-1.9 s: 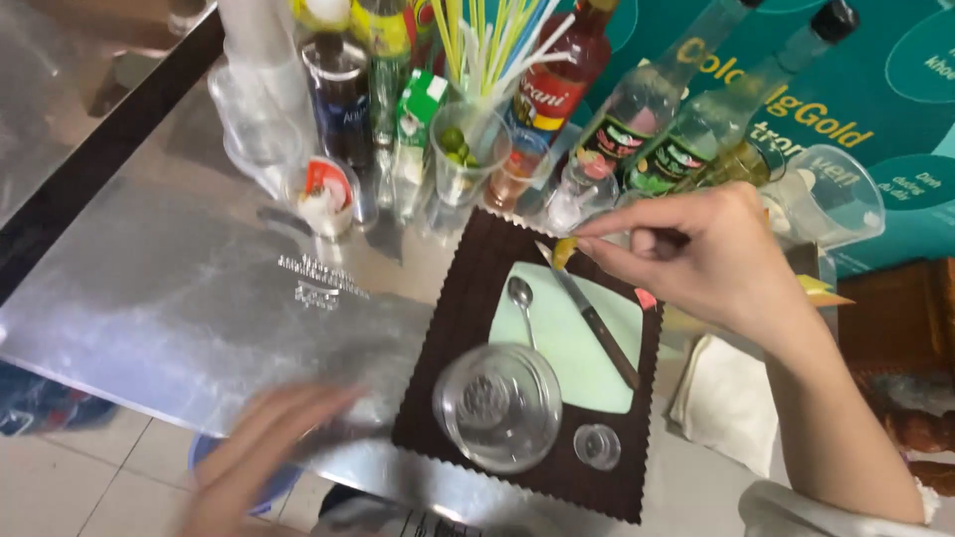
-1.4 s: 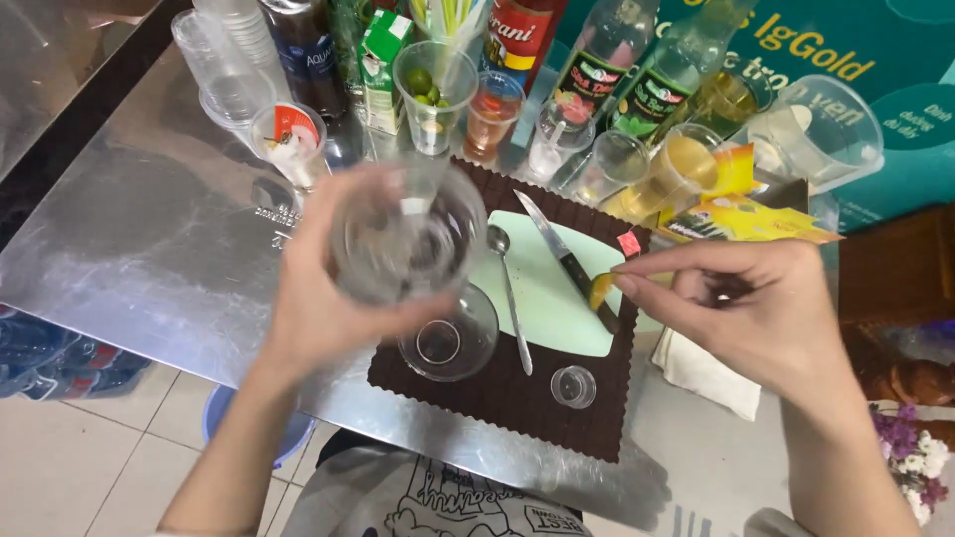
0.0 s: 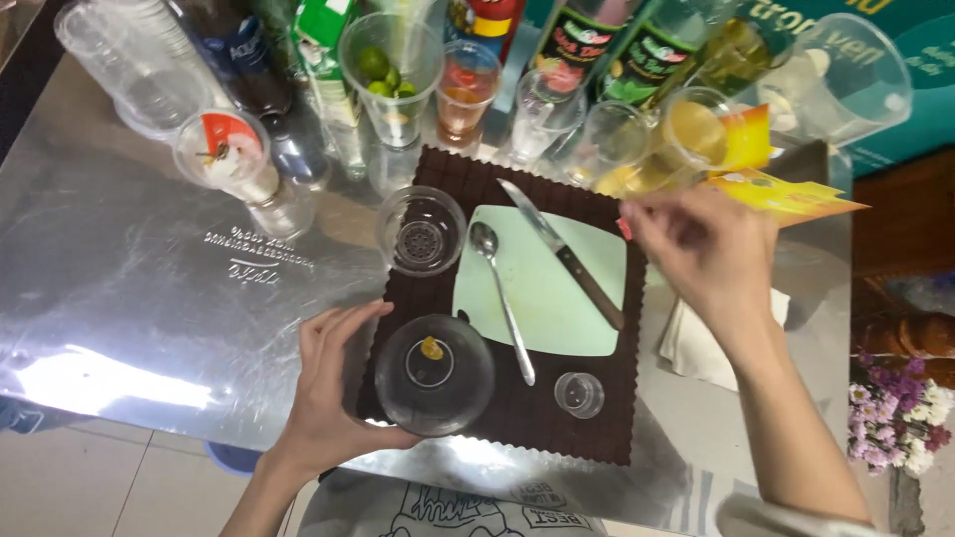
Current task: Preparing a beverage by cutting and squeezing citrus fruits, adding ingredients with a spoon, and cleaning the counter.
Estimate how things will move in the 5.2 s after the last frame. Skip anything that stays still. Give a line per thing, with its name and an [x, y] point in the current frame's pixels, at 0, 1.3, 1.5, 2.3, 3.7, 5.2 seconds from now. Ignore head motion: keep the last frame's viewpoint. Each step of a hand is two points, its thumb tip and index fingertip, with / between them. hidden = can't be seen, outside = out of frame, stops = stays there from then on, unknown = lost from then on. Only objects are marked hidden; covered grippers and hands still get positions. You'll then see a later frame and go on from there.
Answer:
tall clear shaker cup: [433, 373] [432, 370] [432, 370] [432, 370] [463, 379] [328, 292]
white plastic spoon: [546, 124] [564, 128] [568, 133] [593, 135] [619, 345] [552, 147]
left hand: [427, 434]/[382, 306] [322, 458]/[302, 340] [337, 455]/[305, 342] [394, 468]/[348, 351] [479, 442]/[436, 336] [373, 409]/[247, 428]
right hand: [625, 217]/[619, 213] [578, 116]/[570, 125] [591, 122]/[578, 128] [633, 137]/[616, 136] [709, 419]/[678, 419] [811, 338]/[843, 292]

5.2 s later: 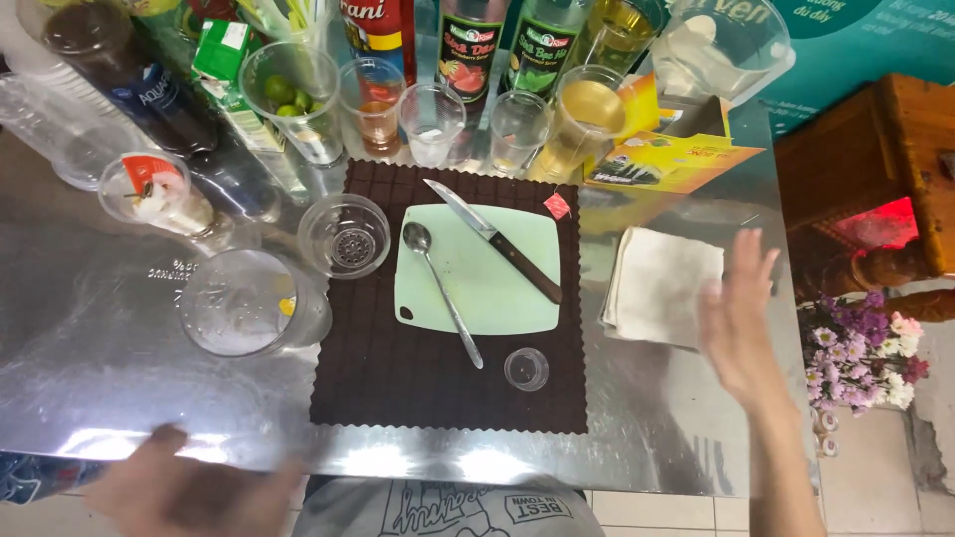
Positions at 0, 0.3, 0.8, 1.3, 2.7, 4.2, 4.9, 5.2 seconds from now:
small clear plastic cup: [518, 128] [518, 128] [518, 128] [518, 128] [537, 263] [498, 129] [506, 128] [506, 128]
small brown dried fruit: hidden hidden hidden hidden [523, 264] [596, 258] [514, 301] [532, 304]
left hand: [301, 403]/[163, 429] [633, 366]/[630, 352] [631, 347]/[618, 329] [632, 348]/[628, 318] [538, 277]/[515, 226] [512, 173]/[462, 132] [482, 327]/[483, 316] [480, 321]/[482, 315]
right hand: [719, 279]/[746, 232] [678, 279]/[703, 236] [663, 290]/[660, 248] [665, 284]/[665, 251] [588, 275]/[598, 256] [620, 261]/[628, 247] [523, 303]/[525, 295] [527, 263]/[528, 252]

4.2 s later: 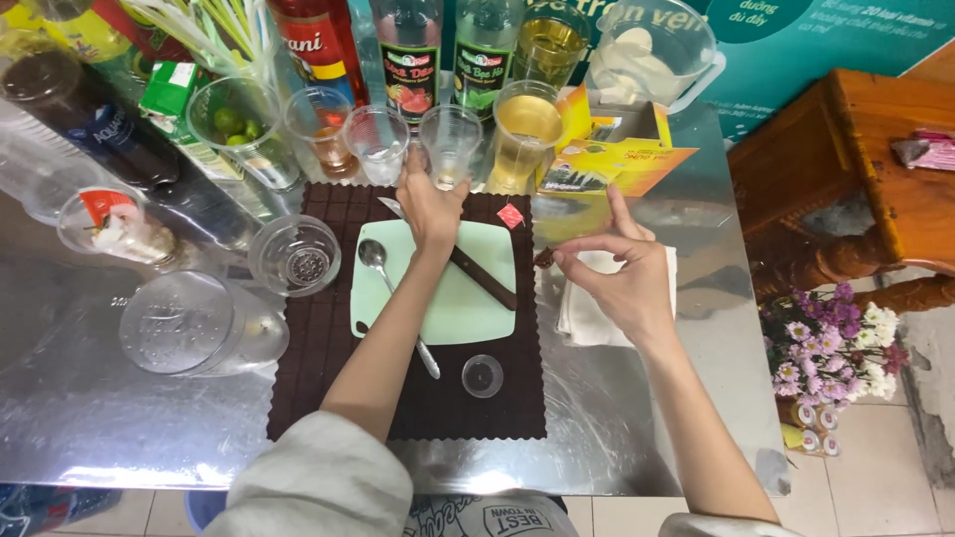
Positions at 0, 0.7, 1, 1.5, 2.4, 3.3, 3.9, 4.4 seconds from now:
small brown dried fruit: [545, 258] [472, 307] [490, 308] stops
dark-handled knife: [454, 255] [454, 255] [446, 249] [588, 284] [672, 379] [670, 411] [541, 351] [540, 358]
left hand: [466, 184]/[414, 148] [433, 332]/[433, 320] [432, 326]/[434, 320] [449, 333]/[449, 324] [546, 318]/[543, 306] [472, 307]/[474, 286] [483, 321]/[485, 296] [487, 322]/[490, 307]
right hand: [558, 259]/[564, 244] [474, 306]/[475, 298] [478, 268]/[479, 257] [604, 308]/[597, 306] [695, 400]/[690, 384] [690, 467]/[682, 428] [556, 393]/[558, 348] [554, 399]/[555, 356]

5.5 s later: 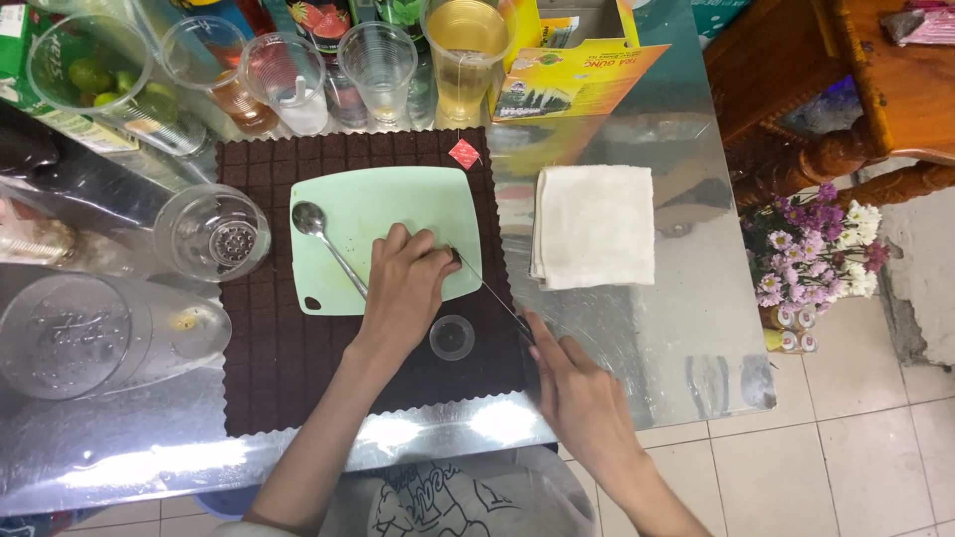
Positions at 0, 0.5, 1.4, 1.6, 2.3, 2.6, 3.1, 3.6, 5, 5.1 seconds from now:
dark-handled knife: [513, 313] [513, 304] [513, 311] [517, 308] [517, 301] [519, 304] [503, 290] [503, 282] [515, 284] [518, 286]
left hand: [453, 262]/[446, 270] [450, 260]/[442, 276] [442, 258]/[447, 276] [439, 262]/[448, 275] [431, 264]/[451, 271] [427, 265]/[448, 272] [450, 266]/[446, 280] [455, 262]/[449, 270] [450, 245]/[454, 240] [454, 243]/[456, 236]
right hand: [537, 358]/[531, 309] [531, 334]/[522, 293] [533, 338]/[523, 297] [533, 340]/[529, 296] [534, 328]/[525, 286] [544, 337]/[534, 295] [522, 313]/[511, 295] [532, 314]/[517, 288] [541, 324]/[537, 284] [543, 330]/[539, 292]

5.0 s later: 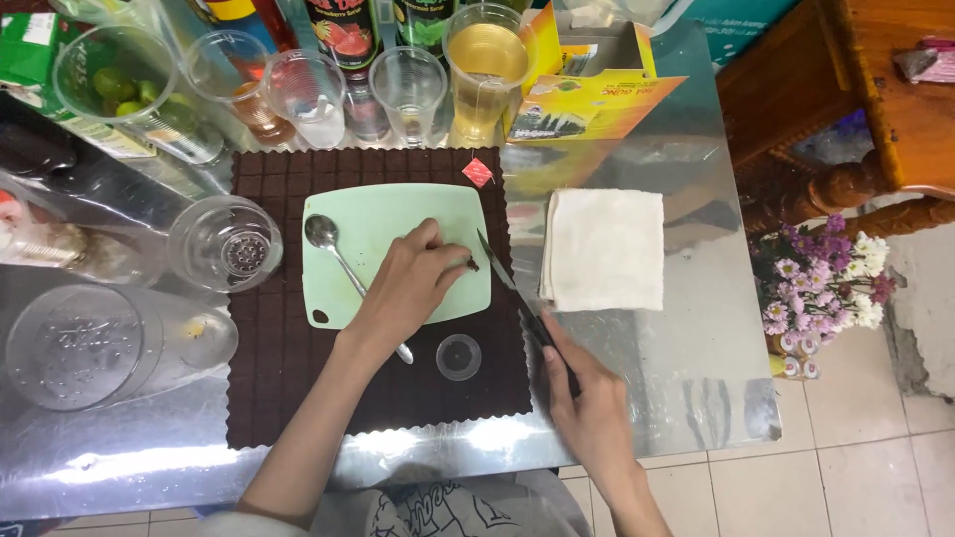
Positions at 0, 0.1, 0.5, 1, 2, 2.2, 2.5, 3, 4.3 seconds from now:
dark-handled knife: [525, 310] [527, 312] [529, 332] [521, 334] [513, 335] [507, 334] stops
left hand: [460, 267]/[465, 262] [465, 265]/[467, 258] [465, 284]/[461, 269] [454, 287]/[444, 302] [422, 300]/[458, 279] [421, 301]/[454, 286] [423, 301]/[456, 286] [419, 311]/[456, 287] [432, 328]/[454, 289]
right hand: [550, 353]/[547, 311] [551, 358]/[548, 319] [550, 381]/[547, 336] [536, 378]/[532, 332] [536, 387]/[527, 338] [547, 391]/[519, 335] [556, 393]/[520, 333] [558, 381]/[523, 330] [563, 389]/[522, 332]

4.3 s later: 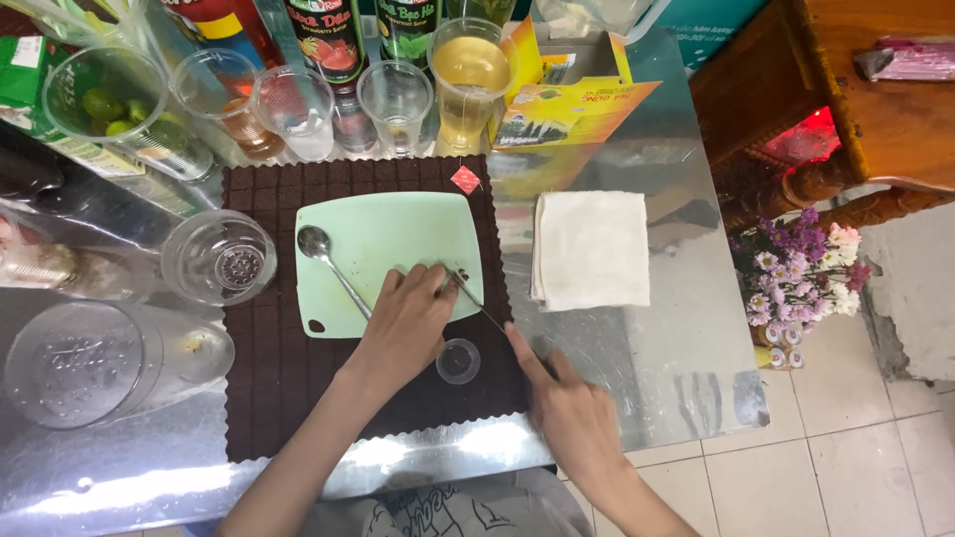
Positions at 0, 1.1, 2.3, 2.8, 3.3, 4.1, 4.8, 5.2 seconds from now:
small brown dried fruit: [458, 276] [456, 277] [463, 278] [462, 277] [463, 276] [460, 280] [258, 279] [60, 402]
dark-handled knife: [501, 327] [519, 330] [548, 313] [525, 355] [525, 354] [516, 347] [410, 330] [192, 377]
left hand: [427, 330]/[447, 291] [424, 286]/[462, 275] [424, 280]/[443, 270] [443, 278]/[458, 265] [454, 278]/[462, 269] [455, 274]/[464, 278] [243, 283]/[242, 274] [46, 391]/[17, 362]
right hand: [557, 384]/[515, 329] [561, 373]/[531, 335] [590, 356]/[564, 309] [553, 393]/[544, 355] [551, 388]/[539, 350] [544, 376]/[529, 342] [467, 354]/[432, 312] [274, 403]/[212, 364]

